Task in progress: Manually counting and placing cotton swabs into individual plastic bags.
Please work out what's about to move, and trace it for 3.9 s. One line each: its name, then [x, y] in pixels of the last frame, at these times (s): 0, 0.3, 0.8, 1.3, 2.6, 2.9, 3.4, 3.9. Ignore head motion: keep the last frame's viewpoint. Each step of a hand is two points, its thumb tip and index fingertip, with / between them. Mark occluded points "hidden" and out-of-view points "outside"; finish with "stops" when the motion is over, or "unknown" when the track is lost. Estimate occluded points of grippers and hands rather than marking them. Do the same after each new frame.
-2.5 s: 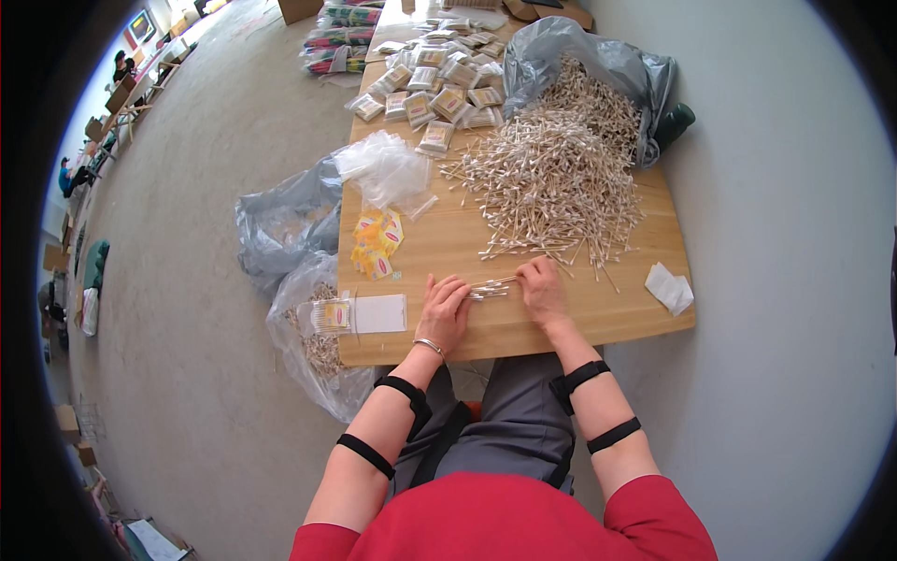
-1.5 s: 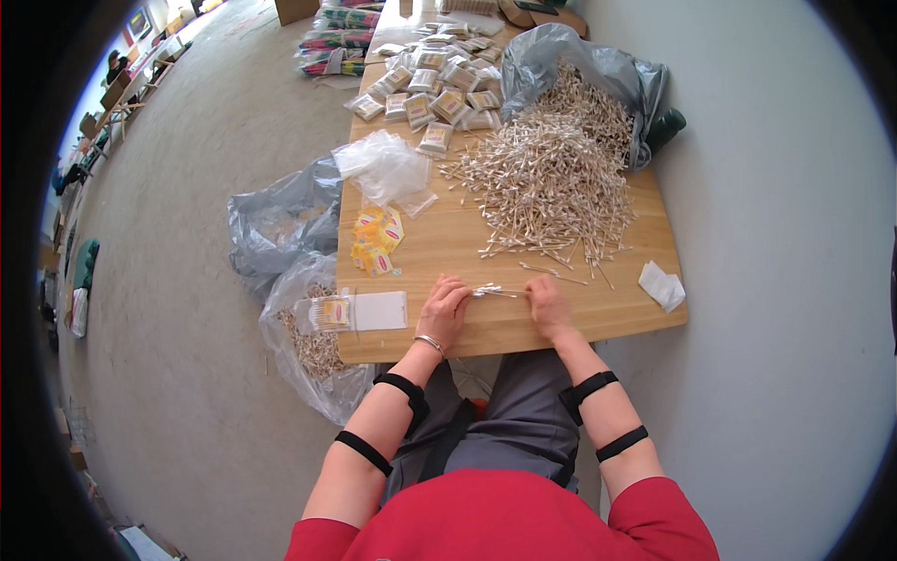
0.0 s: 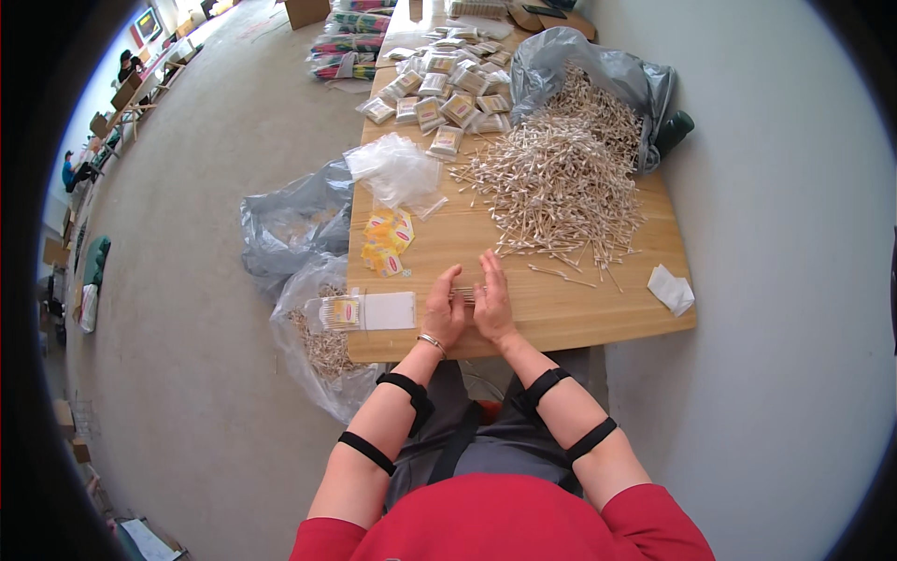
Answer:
left hand: [461, 295]/[456, 268] [438, 282]/[436, 262] [446, 287]/[444, 264] [492, 328]/[478, 280] [417, 273]/[416, 257] [428, 276]/[430, 259] unknown
right hand: [475, 287]/[481, 260] [449, 335]/[464, 286] [450, 330]/[458, 286] [547, 277]/[546, 271] [491, 285]/[507, 255] [472, 282]/[484, 253] [444, 332]/[459, 280] [470, 284]/[468, 260]

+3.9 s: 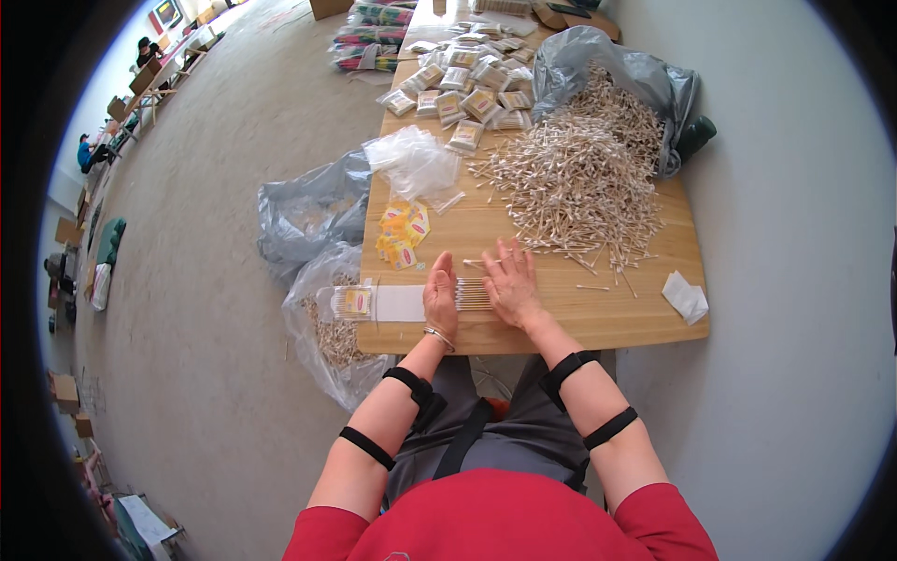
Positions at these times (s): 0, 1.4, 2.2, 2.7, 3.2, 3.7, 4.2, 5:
right hand: [486, 279]/[485, 255] [489, 280]/[491, 254] [493, 277]/[495, 255] [463, 322]/[481, 278] [459, 333]/[481, 277] [464, 328]/[480, 276] stops

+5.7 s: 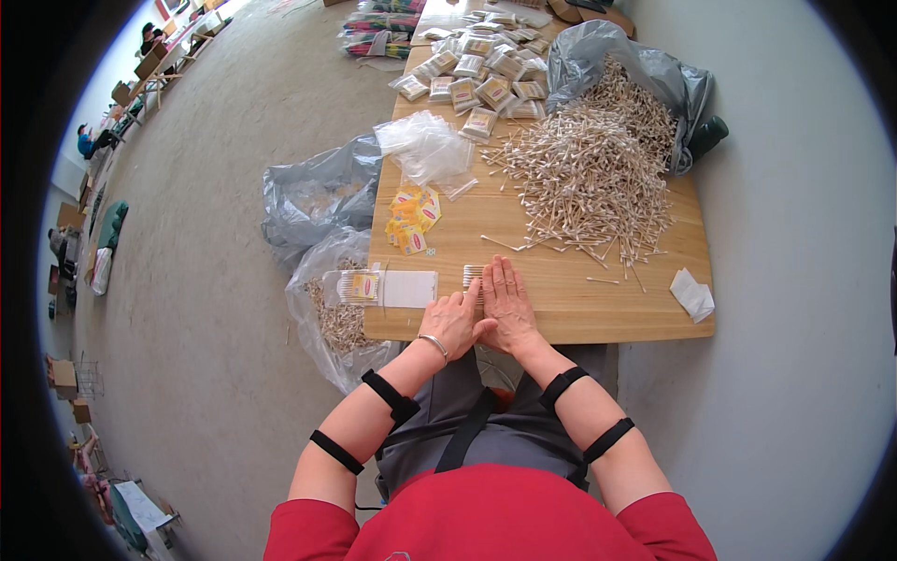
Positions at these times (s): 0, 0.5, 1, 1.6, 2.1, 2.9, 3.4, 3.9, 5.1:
bunch of cotton swabs: [482, 285] [482, 285] [481, 285] [482, 285] [481, 291] [424, 283] [413, 286] [411, 288] [395, 289]
left hand: [493, 323]/[474, 280] [489, 314]/[472, 274] [470, 309]/[470, 272] [474, 305]/[472, 272] [462, 261]/[460, 250] [401, 262]/[412, 247] [384, 265]/[400, 252] [388, 267]/[401, 254] [356, 275]/[338, 259]
right hand: [472, 321]/[490, 265] [472, 316]/[490, 265] [468, 319]/[490, 265] [465, 320]/[490, 264] [458, 322]/[491, 268] [414, 305]/[436, 266] [405, 311]/[427, 265] [401, 314]/[424, 268] [390, 318]/[412, 267]

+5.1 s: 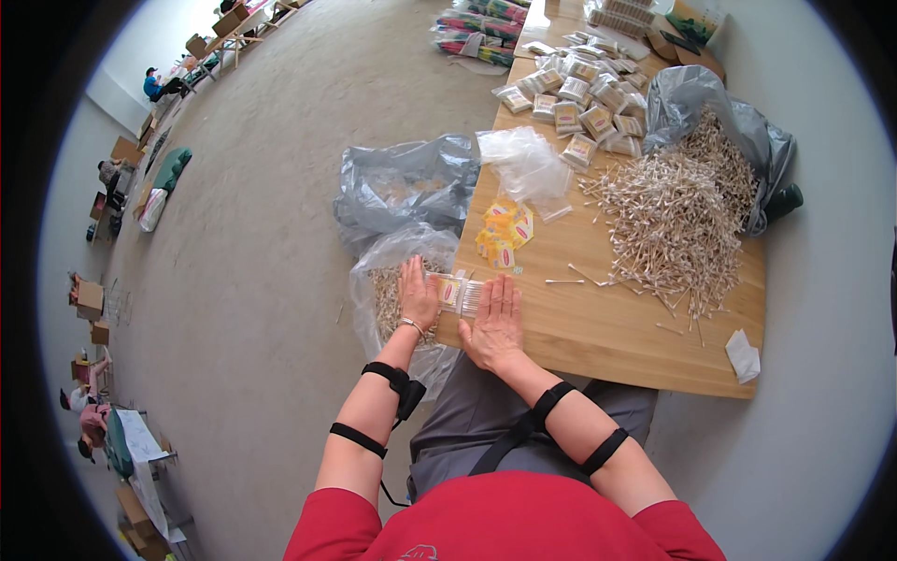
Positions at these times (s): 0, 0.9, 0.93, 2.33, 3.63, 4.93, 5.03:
bunch of cotton swabs: [472, 297] [460, 288] [456, 289] hidden hidden hidden hidden
left hand: [433, 275]/[417, 254] [418, 266]/[433, 262] [414, 265]/[431, 261] [426, 270]/[416, 253] [562, 317]/[562, 314] [563, 311]/[565, 287] [563, 314]/[565, 288]
right hand: [461, 324]/[493, 280] [448, 300]/[485, 264] [456, 293]/[492, 260] [558, 281]/[570, 257] [615, 278]/[622, 261] [608, 326]/[626, 303] [606, 326]/[627, 303]

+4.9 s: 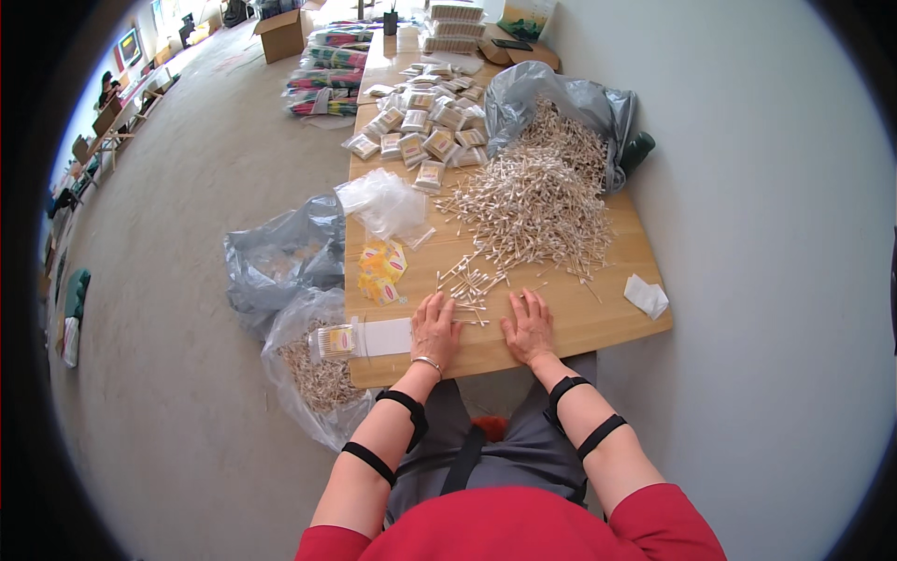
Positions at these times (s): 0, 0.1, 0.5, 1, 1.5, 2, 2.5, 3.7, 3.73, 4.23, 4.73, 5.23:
left hand: [458, 323]/[451, 301] [458, 326]/[452, 303] [458, 326]/[454, 310] [459, 324]/[453, 321] [457, 324]/[451, 321] [455, 324]/[449, 323] [455, 323]/[449, 321] [457, 321]/[449, 297] [458, 321]/[450, 297] [453, 321]/[452, 310] [455, 325]/[450, 309] [452, 326]/[446, 303]
right hand: [504, 322]/[512, 295] [502, 322]/[514, 295] [500, 326]/[515, 296] [502, 319]/[513, 294] [498, 274]/[498, 267] [469, 300]/[479, 292] [468, 297]/[468, 293] [472, 319]/[468, 312] [472, 319]/[468, 313] [462, 314]/[465, 301] [455, 292]/[455, 289] [472, 267]/[468, 262]

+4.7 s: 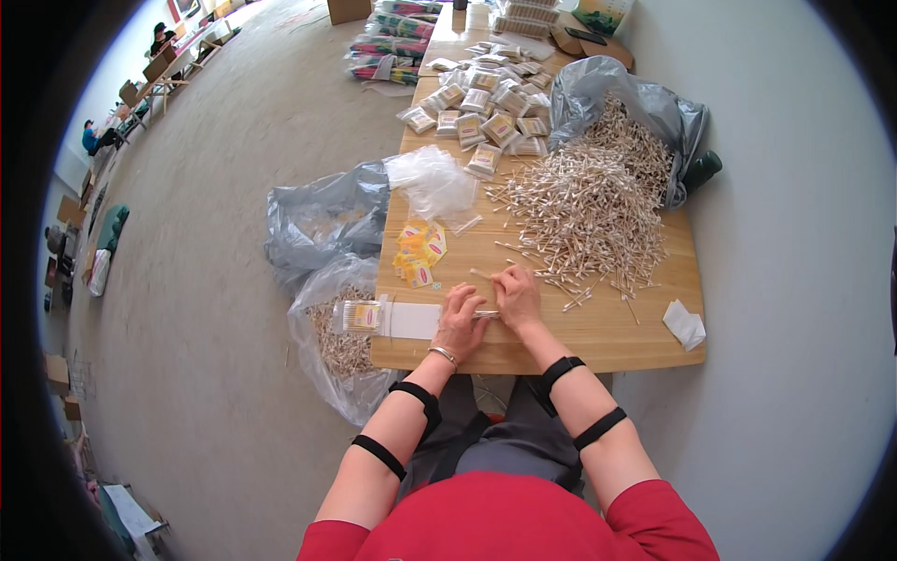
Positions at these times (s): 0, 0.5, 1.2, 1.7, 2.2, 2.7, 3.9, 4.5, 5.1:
bunch of cotton swabs: [485, 314] [492, 310] [499, 302] [494, 305] [488, 306] [483, 308] [478, 308] [487, 304] [472, 309]
left hand: [487, 318]/[484, 301] [484, 319]/[482, 295] [484, 312]/[484, 294] [482, 315]/[480, 294] [481, 316]/[482, 296] [483, 316]/[482, 291] [444, 294]/[445, 275] [455, 291]/[454, 272] [445, 288]/[451, 271]
right hand: [493, 284]/[494, 281] [515, 260]/[511, 254] [538, 292]/[539, 289] [524, 275]/[522, 269] [508, 288]/[503, 277] [500, 294]/[494, 293] [477, 322]/[500, 274] [519, 293]/[532, 269] [463, 331]/[477, 290]

